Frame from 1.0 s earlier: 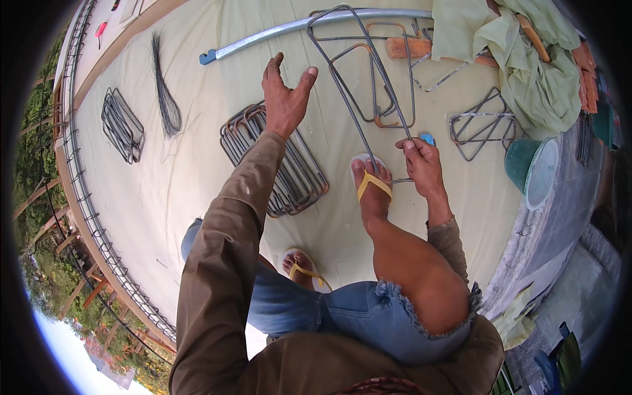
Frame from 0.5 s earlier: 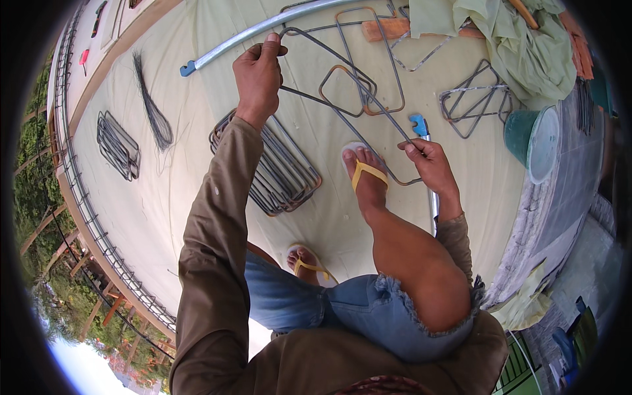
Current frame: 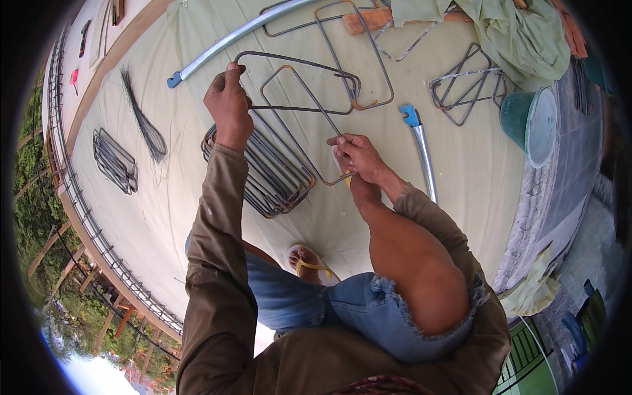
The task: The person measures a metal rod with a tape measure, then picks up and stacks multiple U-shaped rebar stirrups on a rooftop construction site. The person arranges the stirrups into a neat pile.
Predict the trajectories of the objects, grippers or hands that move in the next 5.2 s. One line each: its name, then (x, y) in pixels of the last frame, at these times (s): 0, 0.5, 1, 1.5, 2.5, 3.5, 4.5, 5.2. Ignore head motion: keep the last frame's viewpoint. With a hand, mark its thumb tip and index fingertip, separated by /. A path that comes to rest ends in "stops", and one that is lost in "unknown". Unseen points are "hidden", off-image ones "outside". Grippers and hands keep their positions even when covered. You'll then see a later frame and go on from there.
dark rectangular rebar stirrup: (297, 84) (294, 90) (295, 95) (292, 97) (300, 76) (283, 92) (347, 70) (320, 94)
rebar stirrup with rusty corners: (309, 124) (315, 115) (320, 115) (323, 111) (326, 110) (318, 112) (319, 110) (314, 119)
rebar stirrup with rusty corners: (355, 54) (356, 54) (355, 55) (358, 55) (351, 42) (385, 55) stops
left hand: (234, 63)/(244, 69) (232, 75)/(242, 80) (229, 82)/(243, 86) (214, 89)/(228, 91) (222, 49)/(237, 55) (216, 80)/(234, 88) (326, 154)/(327, 152) (313, 163)/(319, 160)
right hand: (340, 140)/(329, 146) (387, 99)/(399, 94) (387, 98)/(387, 95) (396, 92)/(393, 89) (411, 84)/(407, 77) (423, 91)/(430, 83) (366, 103)/(367, 102) (335, 121)/(340, 120)

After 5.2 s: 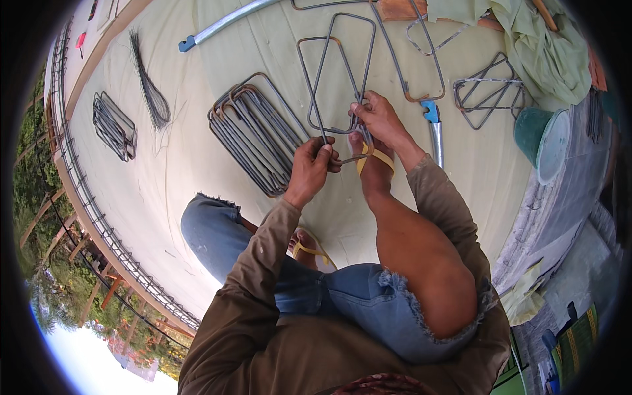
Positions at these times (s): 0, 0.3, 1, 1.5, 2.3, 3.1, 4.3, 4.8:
dark rectangular rebar stirrup: (342, 75) (342, 72) (355, 71) (296, 111) hidden hidden hidden hidden
rebar stirrup with rusty corners: (334, 100) (328, 100) (322, 101) (283, 124) hidden hidden hidden hidden
rebar stirrup with rusty corners: (410, 47) (410, 47) (410, 47) (410, 47) (410, 47) (410, 47) (400, 45) (292, 112)
large stack of rebar stirrups: (260, 137) (260, 137) (260, 137) (260, 137) (275, 133) (287, 133) (283, 133) (276, 132)
left hand: (328, 145)/(333, 142) (322, 148)/(326, 146) (319, 156)/(318, 156) (304, 177)/(294, 170) (250, 146)/(250, 144) (267, 123)/(280, 120) (283, 125)/(293, 121) (272, 121)/(286, 114)
right hand: (354, 105)/(359, 104) (354, 88)/(364, 80) (370, 57)/(366, 65) (286, 119)/(295, 116) (271, 149)/(269, 134) (288, 144)/(296, 144) (422, 78)/(420, 72) (317, 159)/(315, 145)

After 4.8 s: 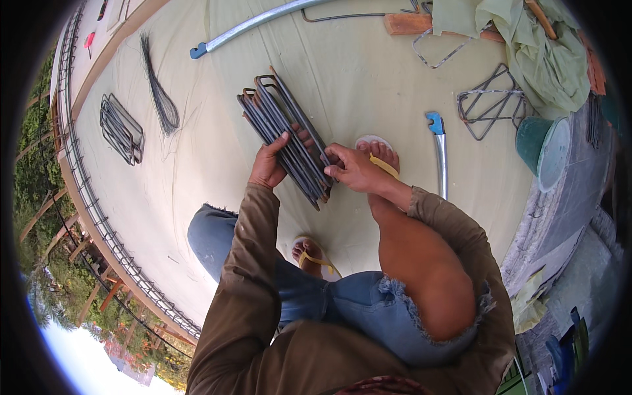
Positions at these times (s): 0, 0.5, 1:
rebar stirrup with rusty corners: (302, 122) (311, 133) hidden
left hand: (283, 131)/(295, 125) (269, 133)/(295, 127) (268, 133)/(291, 127)
right hand: (326, 169)/(324, 155) (338, 178)/(341, 164) (458, 89)/(477, 95)

